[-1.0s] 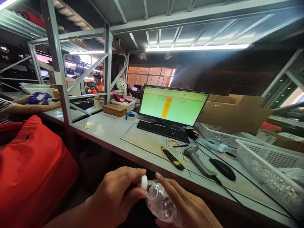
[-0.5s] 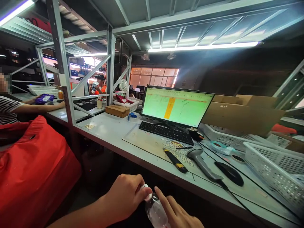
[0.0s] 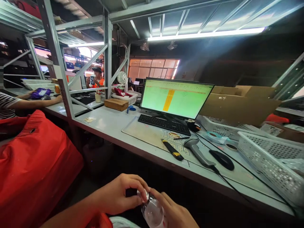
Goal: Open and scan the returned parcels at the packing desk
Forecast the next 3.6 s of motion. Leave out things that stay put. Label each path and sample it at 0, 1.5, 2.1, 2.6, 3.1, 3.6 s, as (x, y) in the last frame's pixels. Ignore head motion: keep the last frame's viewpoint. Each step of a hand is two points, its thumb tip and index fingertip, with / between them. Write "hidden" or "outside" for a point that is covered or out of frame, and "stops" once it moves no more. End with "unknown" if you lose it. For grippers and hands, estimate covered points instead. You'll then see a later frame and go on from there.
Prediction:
clear plastic water bottle: (153, 212) (151, 218) (152, 216) (158, 222) outside (223, 113)
white bottle cap: (141, 193) (140, 197) (140, 195) (145, 199) (156, 197) (241, 106)
left hand: (148, 202)/(150, 205) (142, 200)/(135, 201) (147, 195)/(133, 202) (149, 206)/(141, 199) (161, 199)/(152, 198) (151, 138)/(149, 138)
right hand: outside/(146, 191) outside/(145, 196) outside/(147, 193) outside/(149, 194) outside/(160, 200) (215, 114)/(232, 106)

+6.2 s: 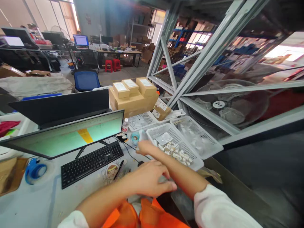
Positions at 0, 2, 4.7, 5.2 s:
small labeled cardboard box: (121, 89) outside outside outside
long labeled cardboard box: (131, 87) (15, 148) outside outside
flat labeled cardboard box: (146, 86) (91, 113) (82, 220) (81, 212)
left hand: (170, 175)/(165, 173) (30, 221)/outside outside (81, 227)/(67, 222)
right hand: (134, 136)/(139, 137) (70, 198)/(86, 148) unknown

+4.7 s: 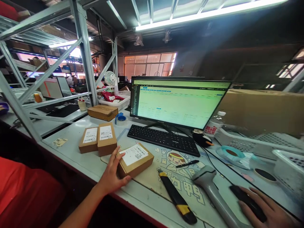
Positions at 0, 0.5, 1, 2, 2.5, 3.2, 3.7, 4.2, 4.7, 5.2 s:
flat labeled cardboard box: (135, 160) (134, 159) (134, 160) (132, 160) (133, 158) (142, 169) (133, 166) (136, 170) stops
gray barcode scanner: (214, 193) (214, 193) (214, 193) (214, 193) (214, 193) (218, 189) (208, 194) (205, 182) (215, 205) (215, 205)
black computer mouse: hidden (251, 203) (251, 202) (250, 201) (259, 207) (267, 215) (277, 225) (277, 225) (256, 202) (256, 205)
left hand: (128, 173)/(124, 154) (127, 171)/(122, 152) (127, 170)/(123, 154) (120, 162)/(118, 153) (125, 168)/(117, 150) (129, 188)/(132, 166) (125, 179)/(121, 157) (114, 145)/(108, 138) (116, 143)/(109, 138) (115, 143)/(110, 140)

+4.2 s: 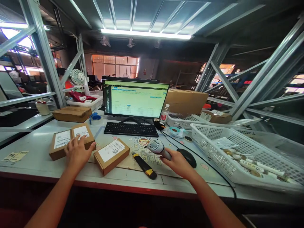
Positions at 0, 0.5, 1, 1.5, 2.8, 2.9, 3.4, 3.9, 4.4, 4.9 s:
long labeled cardboard box: (83, 136) (83, 136) (83, 136) (83, 136) (82, 135) (83, 135) (103, 140) (110, 144) stops
gray barcode scanner: (160, 149) (167, 162) stops
black computer mouse: (187, 157) (183, 152) (184, 155) stops
left hand: (93, 142)/(85, 137) (94, 140)/(86, 138) (94, 140)/(87, 139) (94, 140)/(87, 138) (90, 143)/(79, 138) (88, 145)/(76, 138) (95, 155)/(86, 142) (106, 161)/(85, 143) (109, 164)/(84, 146) (110, 163)/(85, 147)
right hand: (161, 157)/(160, 154) (176, 151)/(177, 145) (181, 155)/(181, 149) (182, 156)/(180, 150) (179, 156)/(179, 150) (180, 156)/(179, 150) stops

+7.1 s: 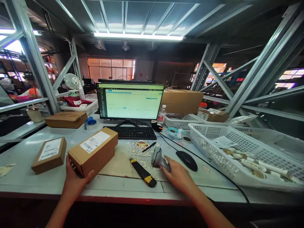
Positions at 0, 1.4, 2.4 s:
long labeled cardboard box: (94, 149) (106, 150) (96, 151)
gray barcode scanner: (161, 161) (168, 168) (168, 168)
black computer mouse: (187, 160) (186, 159) (182, 157)
left hand: (94, 168)/(67, 154) (96, 182)/(71, 159) (91, 177)/(66, 157)
right hand: (164, 163)/(166, 154) (181, 160)/(181, 154) (181, 157)/(179, 152)

